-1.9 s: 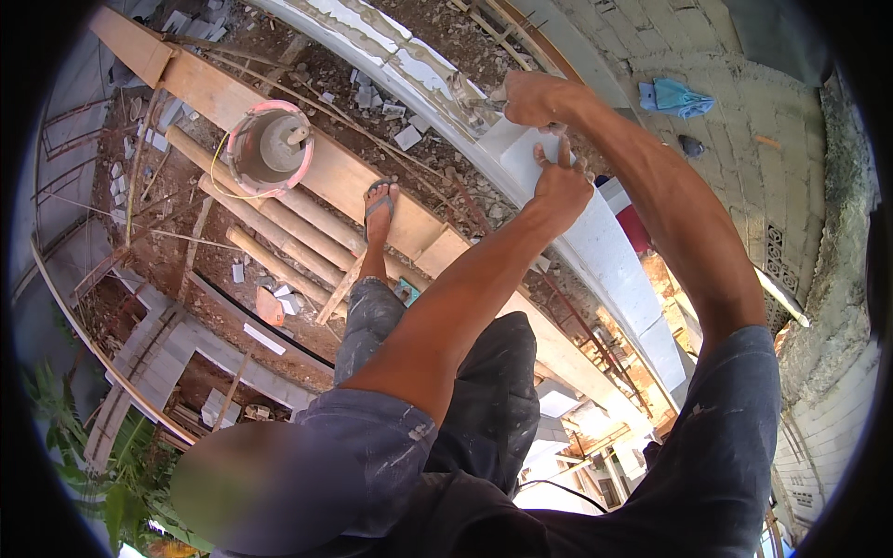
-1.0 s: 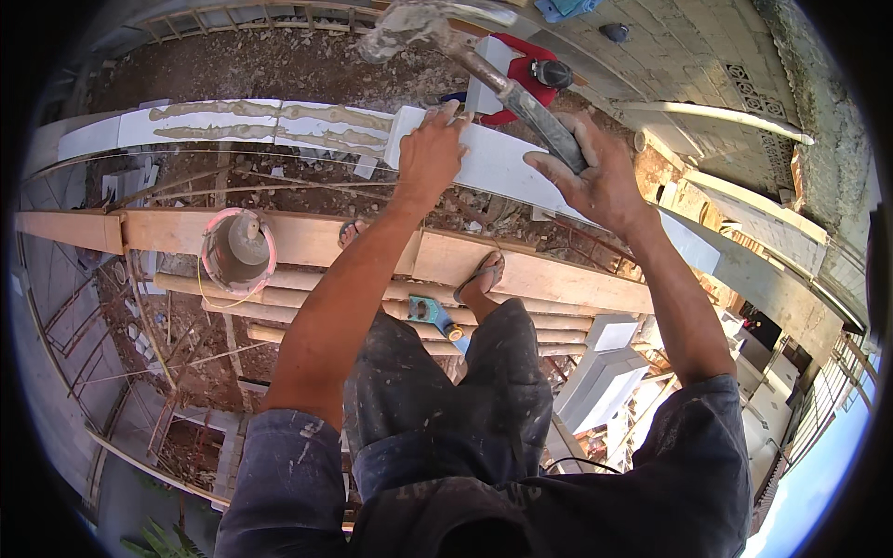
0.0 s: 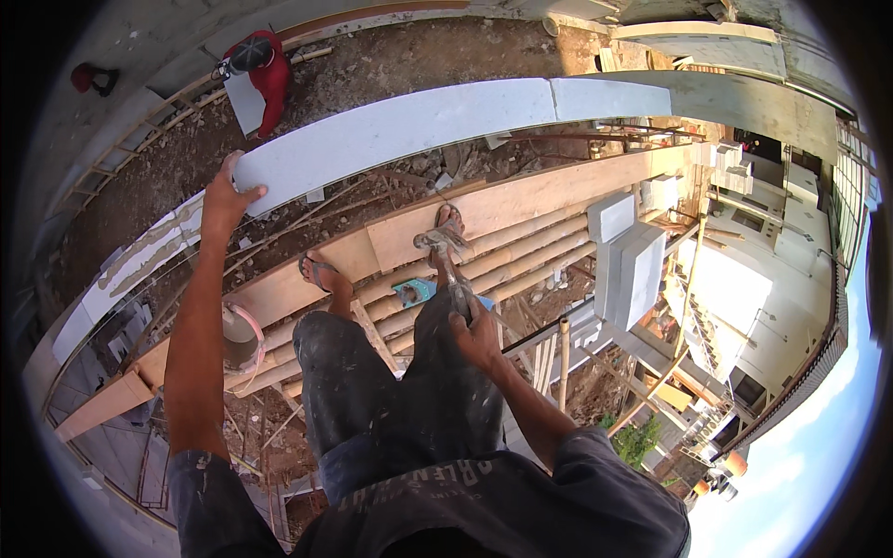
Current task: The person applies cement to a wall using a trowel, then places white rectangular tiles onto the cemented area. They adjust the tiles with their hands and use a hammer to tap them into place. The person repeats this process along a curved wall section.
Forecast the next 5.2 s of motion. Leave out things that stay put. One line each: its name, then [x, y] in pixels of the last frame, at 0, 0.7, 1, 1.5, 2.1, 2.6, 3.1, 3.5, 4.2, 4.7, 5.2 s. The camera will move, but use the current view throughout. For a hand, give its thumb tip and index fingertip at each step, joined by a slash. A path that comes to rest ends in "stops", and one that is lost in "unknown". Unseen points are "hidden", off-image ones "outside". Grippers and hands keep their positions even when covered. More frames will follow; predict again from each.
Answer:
claw hammer: [451, 276] [450, 165] [446, 204] [492, 276] [501, 214] stops
left hand: [262, 191]/[240, 150] [257, 199]/[240, 153] [258, 200]/[239, 156] [308, 266]/[305, 243] [316, 324]/[299, 291] [347, 323]/[329, 301] [370, 351]/[349, 337] [341, 362]/[326, 348] [330, 303]/[322, 288] [345, 329]/[334, 322] [337, 372]/[336, 373]
right hand: [451, 311]/[466, 294] [443, 204]/[449, 209] [432, 242]/[435, 246] [475, 283]/[482, 290] [496, 220]/[493, 224] [464, 239]/[462, 237] [406, 229]/[413, 227] [420, 235]/[413, 231] [467, 340]/[465, 341] [465, 257]/[461, 257] [321, 301]/[321, 295]

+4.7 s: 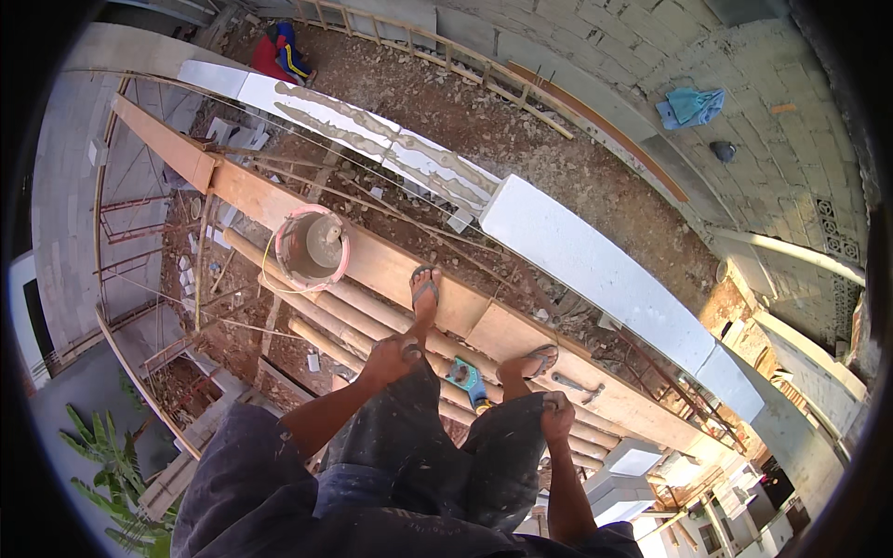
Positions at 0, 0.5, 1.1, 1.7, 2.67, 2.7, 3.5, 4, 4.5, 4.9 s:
left hand: [418, 354]/[414, 339] [361, 363]/[357, 361] [338, 292]/[341, 305] [380, 342]/[372, 344] [630, 346]/[654, 333] [643, 344]/[666, 331] [660, 329]/[692, 313] [668, 305]/[695, 283] [667, 288]/[681, 258] [666, 351]/[658, 326]
right hand: [548, 401]/[545, 398] [426, 316]/[429, 311] [350, 252]/[350, 246] [378, 290]/[371, 279] [486, 440]/[480, 436] [481, 439]/[475, 435] [507, 444]/[499, 438] [509, 461]/[499, 453] [524, 469]/[516, 461] [578, 487]/[570, 481]

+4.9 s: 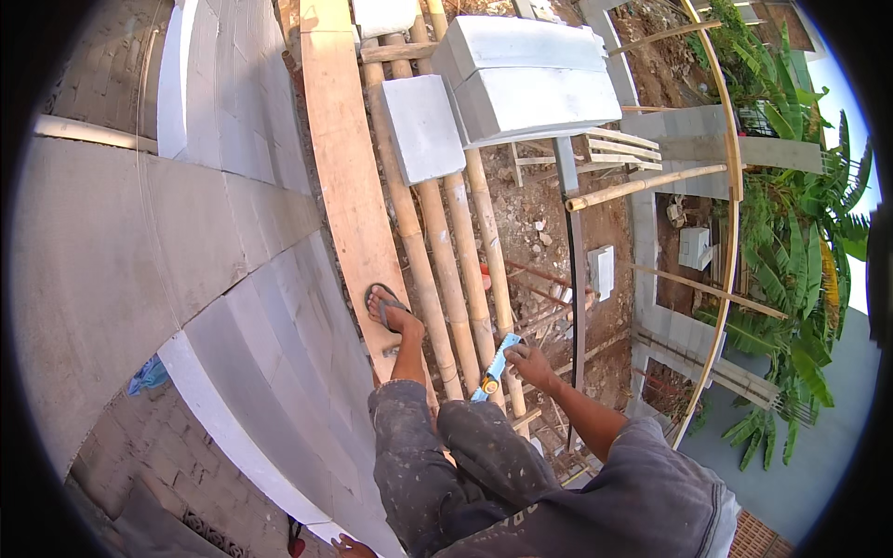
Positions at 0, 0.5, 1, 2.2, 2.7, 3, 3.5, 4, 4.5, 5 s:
white rectangular block: [537, 102] [537, 102] [536, 100] [507, 123] [486, 178] [453, 230] [475, 273] [486, 398] [508, 458] [521, 486]
left hand: [349, 513]/[344, 512] [303, 382]/[305, 379] [325, 265]/[320, 269] [478, 189]/[443, 204] [494, 215]/[456, 248] [460, 283]/[439, 316] [484, 348]/[478, 348] [532, 469]/[531, 444] [579, 497]/[573, 470] [582, 512]/[579, 489]
right hand: [506, 354]/[505, 359] [539, 273]/[529, 286] [540, 126]/[527, 136] [529, 176]/[518, 205] [566, 121]/[554, 136] [529, 114]/[522, 132] [499, 120]/[496, 132] [446, 261]/[445, 248] [405, 408]/[408, 375] [433, 454]/[429, 428]

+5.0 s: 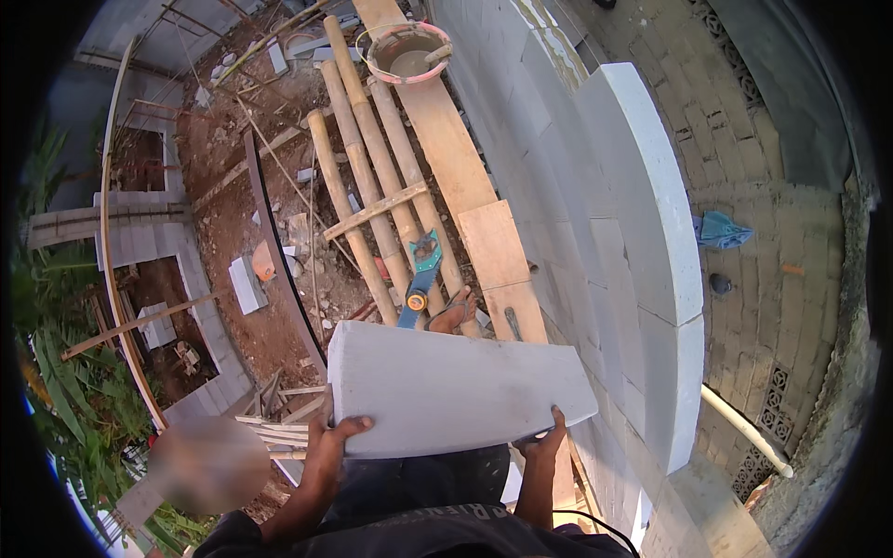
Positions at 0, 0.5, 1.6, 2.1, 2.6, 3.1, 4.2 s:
white rectangular block: [458, 391] [433, 324] [299, 159] [306, 154] [316, 129] stops
left hand: [367, 427]/[350, 386] [321, 393]/[301, 340] [298, 131]/[242, 148] [297, 141]/[251, 141] [294, 160]/[251, 152] [303, 145]/[252, 154] [302, 145]/[253, 154]
right hand: [555, 409]/[543, 400] [576, 323]/[561, 310] [383, 155]/[365, 164] [376, 171]/[377, 186] [488, 185]/[496, 194] [439, 69]/[443, 69] [454, 77]/[455, 78]

